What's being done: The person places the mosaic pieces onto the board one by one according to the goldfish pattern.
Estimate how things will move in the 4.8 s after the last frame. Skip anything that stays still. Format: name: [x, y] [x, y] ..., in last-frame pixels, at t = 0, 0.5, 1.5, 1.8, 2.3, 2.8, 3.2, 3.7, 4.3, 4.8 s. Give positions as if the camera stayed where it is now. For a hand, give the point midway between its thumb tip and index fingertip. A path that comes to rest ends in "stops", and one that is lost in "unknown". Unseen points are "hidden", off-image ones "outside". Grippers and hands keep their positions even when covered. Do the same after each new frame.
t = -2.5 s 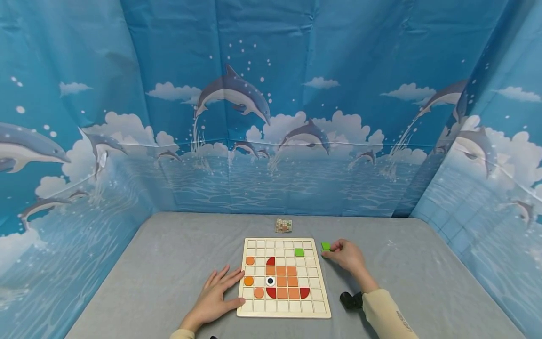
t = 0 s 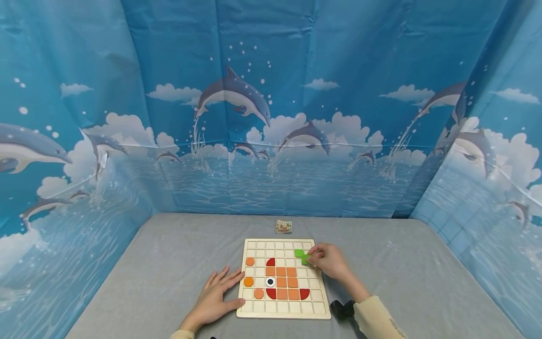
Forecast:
right hand: [316, 258] [311, 259] [310, 258] [310, 259] [310, 260] [318, 252] [332, 246] [336, 245] [336, 251] [337, 253]

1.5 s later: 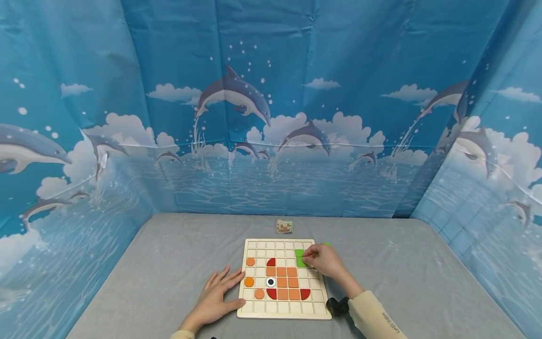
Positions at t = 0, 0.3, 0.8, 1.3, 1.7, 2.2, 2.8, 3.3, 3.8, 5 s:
green quarter-circle mosaic tile: [326, 245] [326, 245] [326, 245] [326, 245] [326, 245] [326, 246] [327, 249] [328, 252] [325, 254] [311, 263]
right hand: [311, 258] [310, 259] [310, 260] [319, 252] [332, 246] [336, 245] [336, 251] [337, 253] [335, 253] [321, 259]

